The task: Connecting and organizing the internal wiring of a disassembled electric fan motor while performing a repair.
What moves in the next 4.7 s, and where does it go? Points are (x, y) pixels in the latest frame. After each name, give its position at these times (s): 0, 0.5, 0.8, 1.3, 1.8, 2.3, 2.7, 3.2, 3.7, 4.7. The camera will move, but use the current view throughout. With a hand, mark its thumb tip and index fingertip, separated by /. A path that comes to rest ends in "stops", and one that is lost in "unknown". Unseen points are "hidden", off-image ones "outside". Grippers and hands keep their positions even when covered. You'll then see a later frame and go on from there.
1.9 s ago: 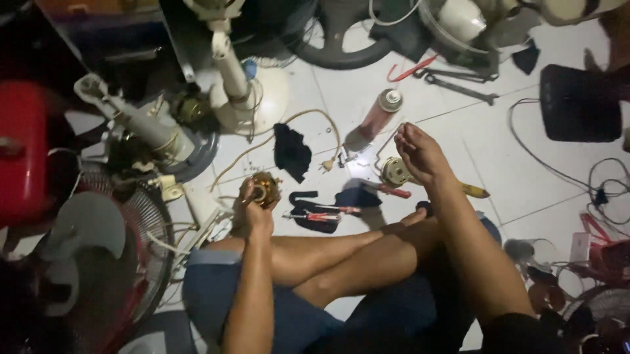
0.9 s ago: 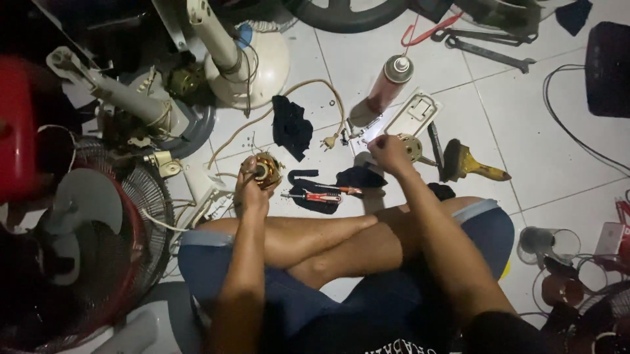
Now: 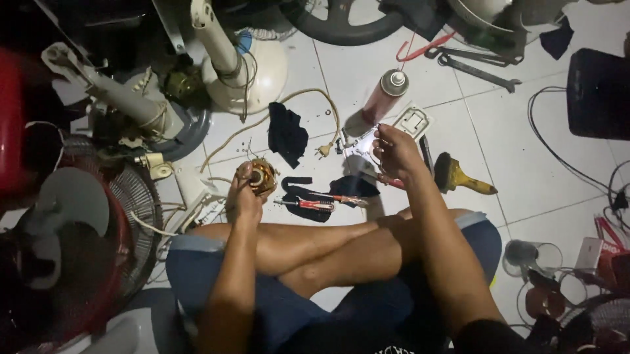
left hand: (248, 160)/(249, 160) (247, 159)/(249, 161) (246, 160)/(247, 161) (248, 161)/(248, 161) (240, 169)/(240, 170) (242, 164)/(244, 165) (242, 166)/(245, 167) (241, 169)/(240, 169) (241, 167)/(241, 165) (242, 168)/(244, 167)
right hand: (383, 126)/(379, 130) (387, 125)/(386, 125) (388, 121)/(391, 117) (382, 128)/(387, 117) (297, 209)/(281, 191) (356, 157)/(353, 150) (355, 161)/(350, 155) (352, 136)/(354, 130) (353, 164)/(352, 160) (401, 165)/(391, 156)

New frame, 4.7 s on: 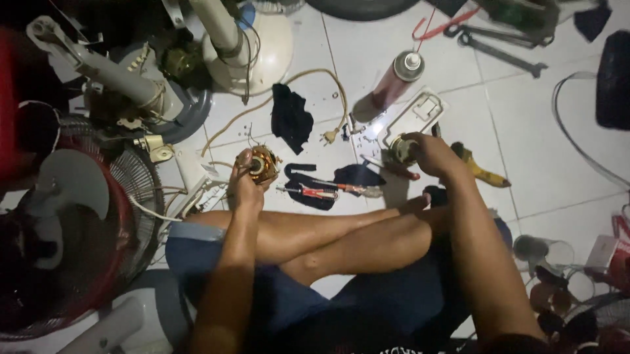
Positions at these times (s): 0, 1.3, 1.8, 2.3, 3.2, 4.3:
fan motor body with copper windings: (260, 164) (253, 170) (260, 172) (268, 173) (274, 166) (280, 165)
round metal motor end cover: (404, 148) (392, 148) (400, 149) (413, 141) (267, 194) (272, 186)
left hand: (246, 152)/(248, 150) (242, 157)/(244, 155) (245, 164)/(249, 161) (255, 159)/(261, 160) (261, 153)/(257, 155) (270, 156)/(265, 159)
right hand: (412, 151)/(401, 141) (385, 146)/(391, 131) (394, 169)/(424, 141) (404, 153)/(427, 133) (260, 212)/(287, 171) (285, 170)/(284, 174)

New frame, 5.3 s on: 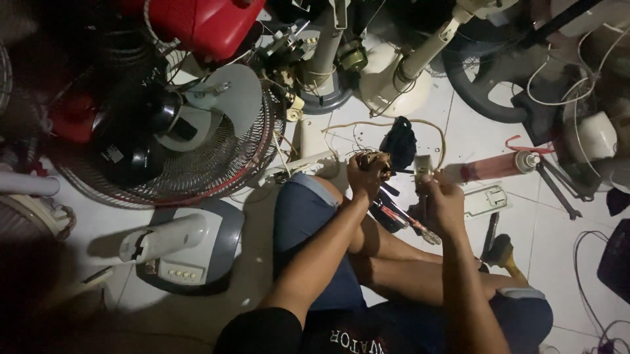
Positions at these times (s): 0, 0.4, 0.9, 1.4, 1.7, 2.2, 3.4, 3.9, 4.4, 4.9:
fan motor body with copper windings: (372, 165) (375, 166) (377, 170) (384, 170) (385, 177) (396, 182) (391, 178) stops
round metal motor end cover: (424, 172) (420, 173) (418, 175) (422, 178) (419, 183) (429, 185) (417, 181) (420, 182) (411, 181) (401, 182)
left hand: (390, 158)/(369, 157) (372, 159)/(371, 155) (362, 161)/(368, 158) (396, 163)/(379, 162) (396, 166)/(379, 165) (406, 164)/(385, 171) (390, 161)/(386, 166) (392, 164)/(383, 171) (389, 165)/(386, 171) (383, 149)/(381, 158)
right hand: (423, 178)/(425, 182) (404, 181)/(432, 176) (406, 179)/(431, 175) (429, 172)/(434, 163) (442, 182)/(421, 183) (452, 187)/(424, 178) (398, 190)/(423, 163) (399, 192)/(424, 165) (392, 194)/(420, 161) (387, 185)/(416, 167)

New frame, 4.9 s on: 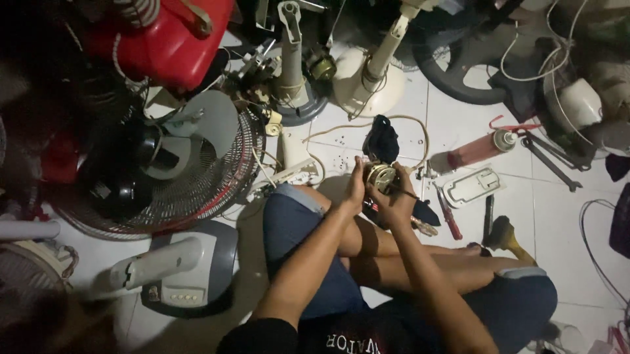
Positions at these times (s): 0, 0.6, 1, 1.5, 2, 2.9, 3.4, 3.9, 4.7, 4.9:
fan motor body with copper windings: (373, 174) (382, 176) (380, 181) (372, 187) (363, 208) (410, 218) (405, 225) (386, 216) (379, 212) (379, 210)
round metal motor end cover: (383, 178) (393, 179) (389, 183) (385, 192) (362, 200) (393, 215) (389, 221) (372, 213) (367, 208) (367, 207)
left hand: (359, 148)/(364, 156) (383, 170)/(376, 162) (393, 186)/(379, 170) (381, 187)/(371, 176) (357, 185)/(361, 184) (392, 202)/(388, 196) (383, 209)/(384, 206) (352, 198)/(357, 197) (360, 194)/(361, 194) (372, 199)/(360, 192)
right hand: (368, 183)/(395, 161) (374, 184)/(404, 166) (377, 196)/(404, 172) (394, 225)/(409, 185) (433, 205)/(435, 187) (438, 234)/(433, 222) (450, 262)/(448, 216) (390, 244)/(400, 202) (381, 229)/(387, 196) (378, 228)/(385, 194)

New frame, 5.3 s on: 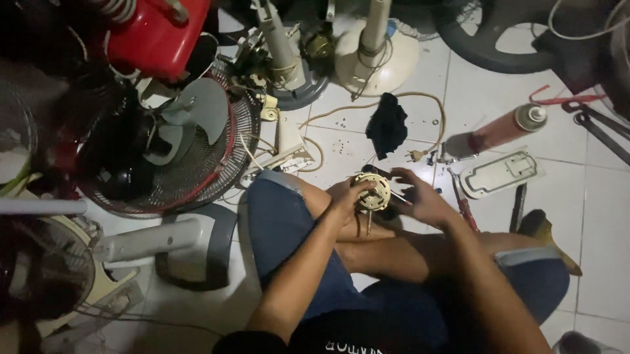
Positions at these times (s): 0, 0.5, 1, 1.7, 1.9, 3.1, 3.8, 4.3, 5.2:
fan motor body with copper windings: (376, 187) (370, 177) (365, 174) (366, 173) (367, 176) (381, 171) (381, 171) (380, 172) (375, 178)
round metal motor end cover: (371, 193) (371, 189) (368, 186) (367, 186) (368, 188) (380, 184) (381, 184) (379, 185) (373, 190)
black cloth rag: (387, 125) (386, 128) (421, 140) (399, 172) stops
small metal screw: hidden hidden (376, 107) hidden hidden (409, 160) (404, 162) (404, 160) hidden
left hand: (383, 183)/(373, 182) (380, 176)/(377, 180) (379, 178)/(370, 175) (375, 177)/(363, 174) (377, 183)/(366, 177) (389, 178)/(378, 172) (385, 176)/(375, 172) (387, 177)/(378, 173) (379, 180)/(372, 175)
right hand: (393, 206)/(395, 169) (387, 123)/(398, 105) (437, 116)/(435, 115) (387, 121)/(390, 119) (395, 137)/(399, 135) (404, 184)/(401, 181) (401, 183)/(396, 179) (403, 183)/(396, 180) (404, 175)/(398, 172)

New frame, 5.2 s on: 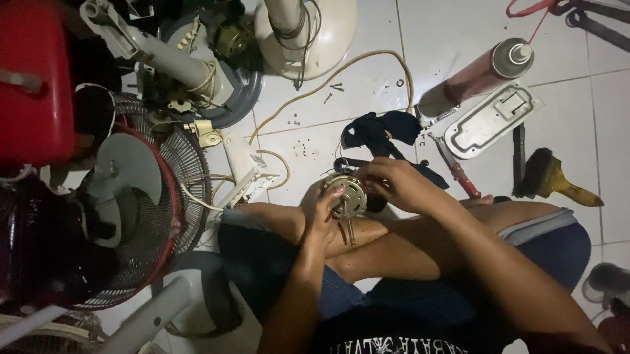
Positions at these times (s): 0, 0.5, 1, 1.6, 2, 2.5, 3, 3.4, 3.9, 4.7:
fan motor body with copper windings: (343, 183) (343, 181) (336, 180) (334, 179) (335, 180) (350, 181) (357, 197) (356, 197) (357, 198) (358, 187)
left hand: (345, 188)/(339, 177) (334, 195)/(335, 176) (345, 206)/(323, 165) (345, 208)/(322, 165) (341, 209)/(322, 165) (322, 192)/(332, 188) (313, 192)/(325, 197) (309, 188)/(325, 205) (315, 192)/(328, 187) (317, 184)/(328, 180)
right hand: (368, 183)/(360, 179) (367, 182)/(363, 171) (359, 201)/(359, 184) (362, 201)/(359, 200) (360, 202)/(357, 198) (363, 218)/(355, 162) (358, 223)/(346, 168) (356, 220)/(346, 171) (356, 224)/(348, 167) (362, 219)/(352, 162)

